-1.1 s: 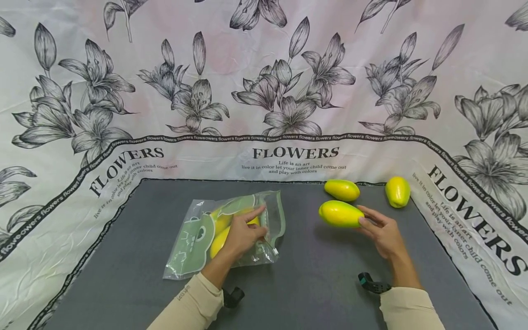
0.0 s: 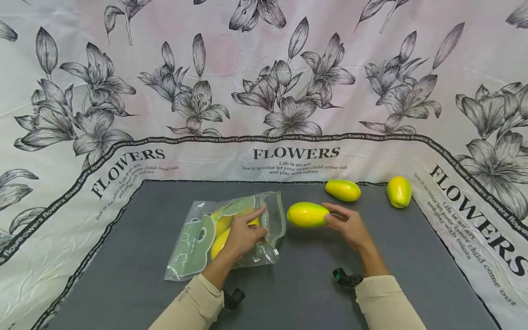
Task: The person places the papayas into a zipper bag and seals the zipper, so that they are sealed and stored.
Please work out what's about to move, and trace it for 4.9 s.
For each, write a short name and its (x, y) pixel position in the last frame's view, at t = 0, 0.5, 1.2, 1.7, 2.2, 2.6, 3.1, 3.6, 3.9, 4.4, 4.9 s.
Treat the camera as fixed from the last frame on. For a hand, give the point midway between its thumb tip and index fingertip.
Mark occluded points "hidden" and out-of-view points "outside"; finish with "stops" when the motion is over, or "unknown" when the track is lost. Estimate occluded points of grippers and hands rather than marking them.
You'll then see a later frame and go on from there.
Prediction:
yellow-green papaya: (309, 215) (289, 219) (272, 226) (266, 228) (258, 230) (250, 231) hidden hidden hidden hidden hidden
right hand: (327, 210) (306, 213) (287, 218) (283, 221) (276, 225) (271, 229) (272, 224) (295, 209) (313, 198) (340, 184) (361, 178)

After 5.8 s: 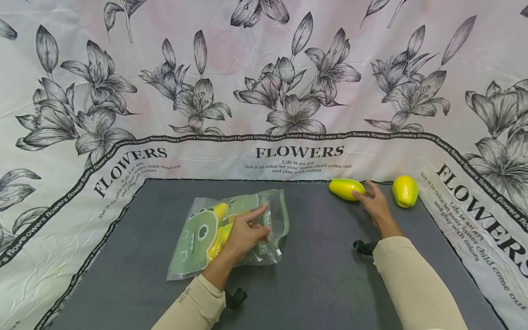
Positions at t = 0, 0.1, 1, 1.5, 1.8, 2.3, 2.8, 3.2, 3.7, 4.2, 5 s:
yellow-green papaya: (347, 190) (347, 190) (351, 195) (348, 198) (345, 199) (334, 204) (316, 205) (304, 207) (288, 211) (276, 215) (262, 215)
right hand: (364, 184) (363, 185) (364, 191) (363, 196) (360, 197) (349, 200) (331, 202) (319, 204) (302, 208) (289, 211) (278, 211)

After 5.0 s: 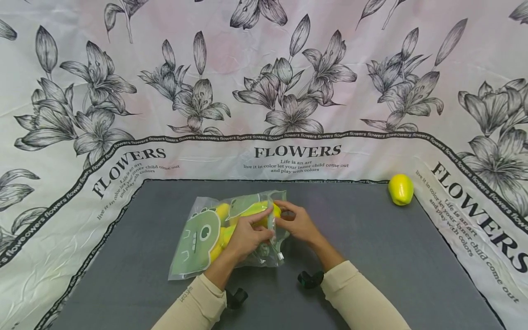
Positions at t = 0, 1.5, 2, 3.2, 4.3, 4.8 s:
yellow-green papaya: (262, 214) (240, 220) (246, 219) stops
right hand: (277, 209) (271, 224) (279, 212) (348, 185) (398, 185) (413, 190)

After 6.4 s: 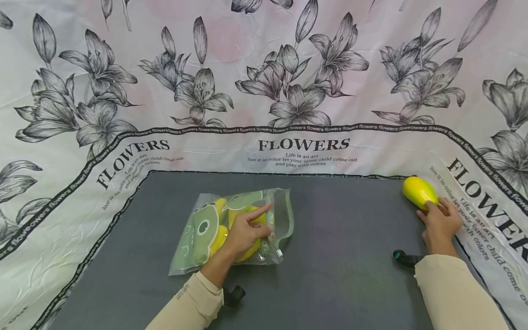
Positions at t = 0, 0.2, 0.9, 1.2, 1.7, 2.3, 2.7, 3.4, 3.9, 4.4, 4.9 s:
yellow-green papaya: (420, 193) (421, 193) (391, 193) (379, 192) (357, 196) (333, 201) (308, 205) (283, 207) (278, 205) (272, 203) (266, 203)
right hand: (432, 199) (433, 199) (412, 196) (400, 194) (380, 196) (355, 200) (331, 201) (305, 203) (301, 202) (296, 205) (291, 204)

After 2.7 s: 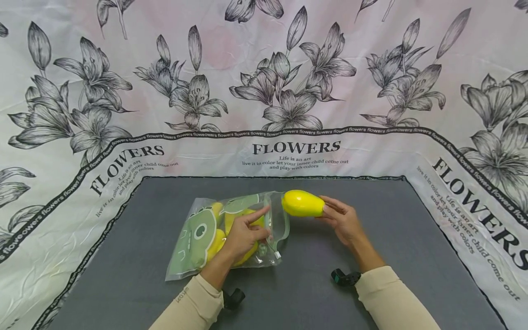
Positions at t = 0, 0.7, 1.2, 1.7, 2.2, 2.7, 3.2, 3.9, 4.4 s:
yellow-green papaya: (303, 204) (278, 207) (273, 205) (268, 203) (262, 204) (255, 208) (251, 204) stops
right hand: (325, 202) (299, 204) (295, 203) (291, 206) (286, 205) (279, 211) (275, 212) (275, 212) (274, 208)

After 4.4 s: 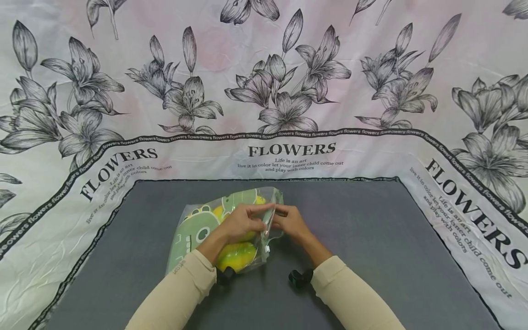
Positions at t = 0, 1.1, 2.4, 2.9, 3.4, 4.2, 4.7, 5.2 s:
left hand: (276, 215) (276, 226) (288, 251) (287, 254) (284, 256) (283, 259) stops
right hand: (270, 210) (293, 218) (289, 251) (289, 259) (287, 261) (286, 237) (286, 229) (288, 214)

